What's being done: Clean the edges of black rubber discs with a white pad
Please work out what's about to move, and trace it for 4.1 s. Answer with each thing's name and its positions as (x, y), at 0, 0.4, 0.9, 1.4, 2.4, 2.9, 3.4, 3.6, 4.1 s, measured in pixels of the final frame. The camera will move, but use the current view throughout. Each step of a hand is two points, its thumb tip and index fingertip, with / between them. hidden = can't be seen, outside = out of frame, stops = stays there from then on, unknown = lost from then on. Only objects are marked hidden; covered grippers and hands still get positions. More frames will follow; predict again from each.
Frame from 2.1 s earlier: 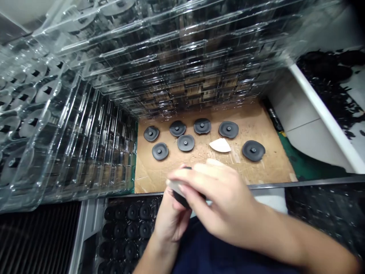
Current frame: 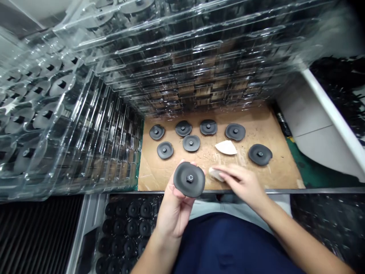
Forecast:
black rubber disc: (189, 180) (195, 177) (197, 193) hidden hidden (163, 173) (170, 171) (179, 176) (181, 192)
white wedge-shaped pad: (216, 174) (187, 183) (219, 196) (191, 189) (138, 177) (191, 163) (152, 166) (189, 174) hidden
left hand: (184, 183)/(185, 162) (197, 188)/(192, 164) (195, 207)/(194, 170) unknown
right hand: (222, 173)/(213, 168) (209, 189)/(190, 176) (225, 201)/(207, 193) (198, 183)/(184, 189) (149, 166)/(139, 177) (192, 161)/(187, 159) (168, 172)/(155, 166) (199, 174)/(183, 172) (185, 168)/(170, 180)

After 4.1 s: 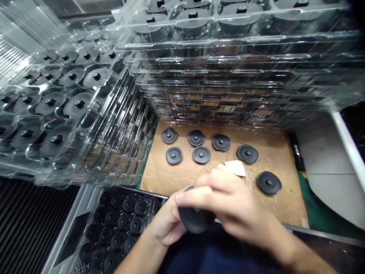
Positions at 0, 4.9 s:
black rubber disc: (196, 212) (251, 261)
left hand: (191, 210)/(206, 193) (239, 261)/(242, 233)
right hand: (207, 191)/(188, 197) (251, 243)/(221, 228)

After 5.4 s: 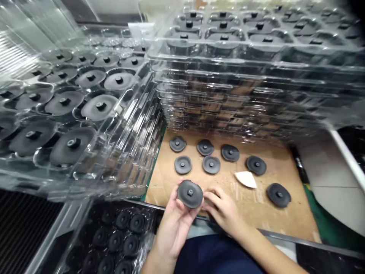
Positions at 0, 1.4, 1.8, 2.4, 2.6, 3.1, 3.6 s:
black rubber disc: (190, 194) (242, 214) (263, 251) (262, 245) (260, 241) (245, 222) (242, 216)
white wedge-shaped pad: hidden (250, 214) (250, 195) (266, 249) (259, 222) (252, 203) (253, 200)
left hand: (179, 197)/(183, 181) (243, 215)/(235, 192) (252, 240)/(264, 224) (265, 246)/(255, 214) (262, 245)/(252, 214) (247, 225)/(233, 193) (247, 221)/(229, 190)
right hand: (204, 203)/(197, 198) (269, 223)/(250, 213) (265, 199)/(248, 191) (325, 260)/(296, 256) (305, 242)/(276, 234) (261, 206)/(248, 200) (275, 211)/(260, 194)

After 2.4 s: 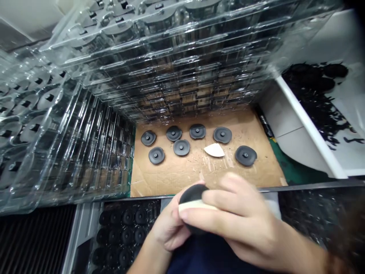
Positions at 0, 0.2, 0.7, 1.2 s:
black rubber disc: (196, 204) (195, 201) (189, 190) (191, 186)
white wedge-shaped pad: (195, 206) (199, 187) (210, 172) (200, 170)
left hand: (187, 204)/(201, 181) (188, 205)/(196, 182) (180, 193)/(188, 169) (184, 189)/(187, 167)
right hand: (220, 201)/(198, 205) (218, 192)/(193, 192) (207, 173)/(198, 171) (202, 174)/(193, 163)

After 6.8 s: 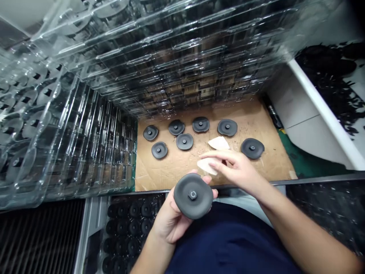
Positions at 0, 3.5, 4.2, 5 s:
black rubber disc: (193, 196) hidden (195, 197) (194, 188)
white wedge-shaped pad: (209, 165) (166, 184) (173, 190) (181, 196)
right hand: (207, 161)/(198, 159) (187, 200)/(169, 193) (195, 185)/(179, 194) (205, 184)/(183, 183)

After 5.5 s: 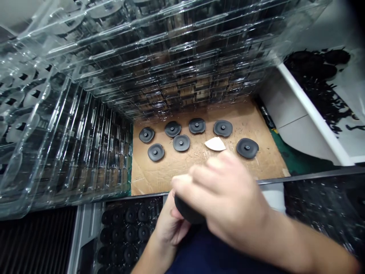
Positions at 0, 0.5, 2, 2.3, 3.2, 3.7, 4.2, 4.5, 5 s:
black rubber disc: (190, 204) (189, 187) hidden (187, 198) (181, 194) (178, 192) (183, 190) (181, 183) (186, 175)
white wedge-shaped pad: (180, 181) (189, 163) (184, 184) (181, 187) (175, 194) (179, 189) (183, 185) (210, 171) (175, 183)
left hand: (188, 205)/(198, 176) (185, 193)/(189, 176) unknown
right hand: (191, 185)/(174, 191) (198, 164)/(182, 169) (206, 178)/(186, 188) (207, 175)/(200, 174) (194, 188)/(175, 196) (209, 177)/(200, 178) (206, 183)/(180, 186) (205, 169)/(198, 169) (193, 186)/(179, 184)

